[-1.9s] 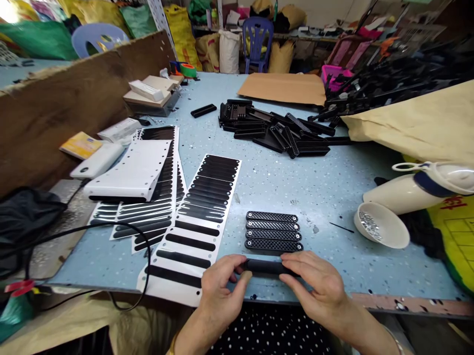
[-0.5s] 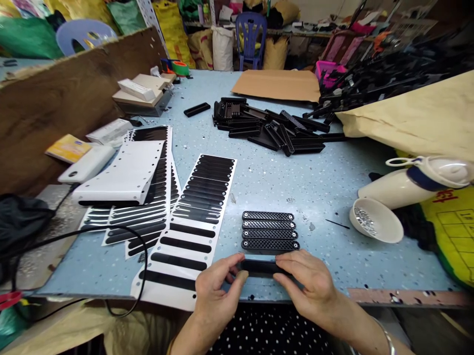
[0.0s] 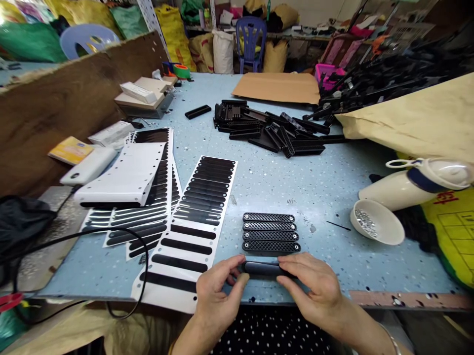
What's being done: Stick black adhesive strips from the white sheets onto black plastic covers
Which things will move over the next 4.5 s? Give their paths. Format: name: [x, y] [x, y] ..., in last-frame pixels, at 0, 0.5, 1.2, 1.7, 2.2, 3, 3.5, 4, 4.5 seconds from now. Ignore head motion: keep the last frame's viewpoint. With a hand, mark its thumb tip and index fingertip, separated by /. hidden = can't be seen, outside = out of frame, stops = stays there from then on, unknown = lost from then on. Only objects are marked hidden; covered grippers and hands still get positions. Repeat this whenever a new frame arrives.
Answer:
left hand: [243, 272]/[246, 258] [243, 271]/[246, 259] [243, 272]/[247, 259] [243, 271]/[246, 259] [243, 272]/[246, 259] [243, 270]/[250, 266] [244, 271]/[249, 266] [244, 270]/[248, 264] [227, 294]/[235, 276]
right hand: [284, 273]/[278, 268] [282, 272]/[275, 268] [283, 272]/[275, 270] [281, 272]/[272, 269] [281, 272]/[274, 269] [279, 272]/[273, 265] [284, 274]/[278, 260] [296, 266]/[298, 266] [309, 288]/[303, 277]

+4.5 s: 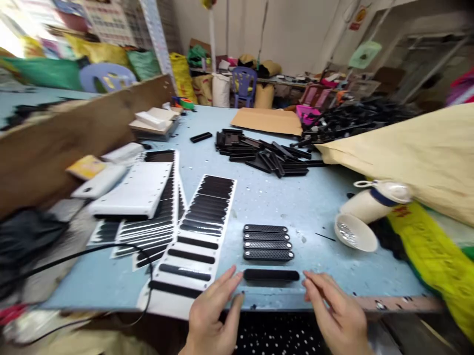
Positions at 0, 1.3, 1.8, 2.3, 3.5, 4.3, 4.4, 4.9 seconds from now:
black adhesive strip: [176, 289] [185, 302] [276, 247] [271, 314] [274, 251] [262, 257] stops
white sheet of black strips: [199, 237] [199, 248] [193, 244] [194, 238] stops
left hand: [234, 297]/[242, 278] [178, 316]/[183, 313] [141, 308]/[127, 290] [256, 302]/[250, 316] [244, 256]/[246, 250] stops
right hand: [304, 291]/[299, 280] [179, 309]/[175, 318] [275, 254]/[273, 241] [288, 327]/[283, 307] [289, 254]/[286, 252] [281, 259]/[276, 256] stops

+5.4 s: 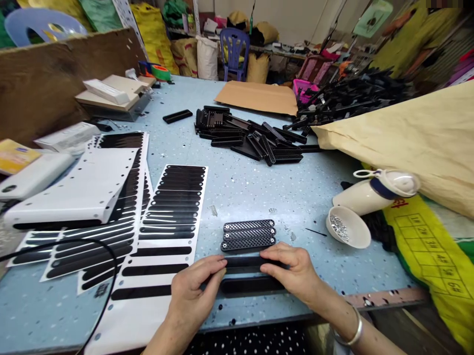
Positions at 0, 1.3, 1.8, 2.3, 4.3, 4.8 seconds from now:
black plastic cover: [248, 266] hidden hidden [247, 246] hidden hidden
black adhesive strip: [247, 262] hidden hidden [249, 251] hidden hidden
right hand: [262, 264]/[257, 258] outside unknown

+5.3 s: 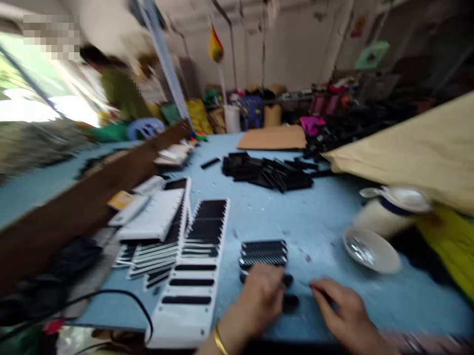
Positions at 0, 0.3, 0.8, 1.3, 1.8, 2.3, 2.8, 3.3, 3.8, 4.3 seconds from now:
thin black pick tool: [308, 285] [302, 288] [300, 287] [297, 285] [297, 286] hidden hidden hidden hidden hidden
left hand: [285, 288]/[291, 284] [282, 282]/[290, 273] [282, 283]/[291, 277] [281, 282]/[291, 281] [284, 283]/[291, 282] [284, 284]/[290, 286] [255, 278]/[264, 274] [247, 279]/[252, 282] [246, 279]/[252, 280] [247, 278]/[252, 278]
right hand: [318, 291]/[308, 293] [313, 292]/[304, 298] [313, 294]/[307, 310] [312, 293]/[304, 306] [309, 293]/[294, 289] [307, 276]/[305, 283] [295, 278]/[298, 287] [284, 276]/[285, 285] [296, 278]/[299, 287] [297, 282]/[301, 292]

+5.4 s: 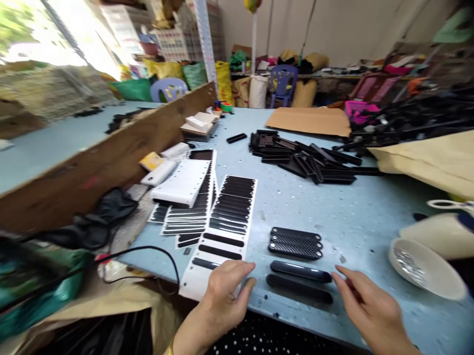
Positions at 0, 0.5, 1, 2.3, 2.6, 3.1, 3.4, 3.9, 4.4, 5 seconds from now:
black adhesive strip: [210, 265] [210, 265] [218, 291] [334, 273] [319, 280] [296, 261] [295, 258] [311, 248] [310, 256] [292, 253]
white sheet of black strips: [226, 230] [223, 240] [230, 250] [229, 234] [233, 229] stops
left hand: [245, 273]/[252, 262] [187, 293]/[186, 302] [208, 306]/[212, 293] [249, 280]/[249, 262] [273, 263]/[278, 257] [286, 250]/[281, 262] [283, 245]/[280, 257] [270, 243]/[271, 238] [273, 246]/[277, 243] [271, 247]/[277, 245]
right hand: [332, 280]/[328, 272] [220, 317]/[210, 301] [215, 297]/[209, 288] [331, 268]/[327, 268] [324, 274]/[319, 272] [314, 268]/[310, 255] [320, 267]/[312, 258] [327, 253]/[322, 251] [325, 258]/[318, 256] [313, 256]/[303, 251]

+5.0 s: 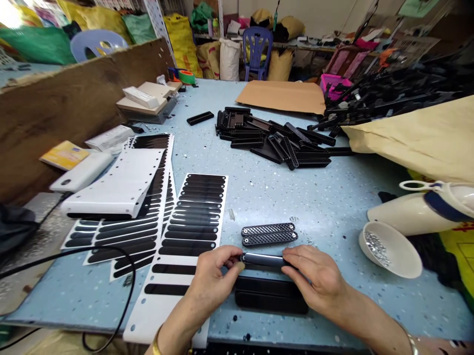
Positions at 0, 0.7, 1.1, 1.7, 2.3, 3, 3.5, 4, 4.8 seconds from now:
white sheet of black strips: [187, 249] [187, 249] [187, 249] [187, 249] [187, 249] [187, 249] [187, 249] [187, 249] [176, 305]
left hand: [240, 261]/[247, 256] [241, 261]/[247, 256] [242, 262]/[248, 256] [242, 260]/[247, 253] [243, 258]/[254, 257] [243, 258]/[251, 258] [248, 262]/[254, 257] [182, 309]/[183, 290] outside
right hand: [288, 265]/[278, 261] [284, 265]/[275, 262] [284, 264]/[276, 262] [282, 262]/[276, 260] [281, 263]/[275, 257] [305, 257]/[299, 258] [348, 264]/[344, 266] [367, 290]/[359, 272] outside

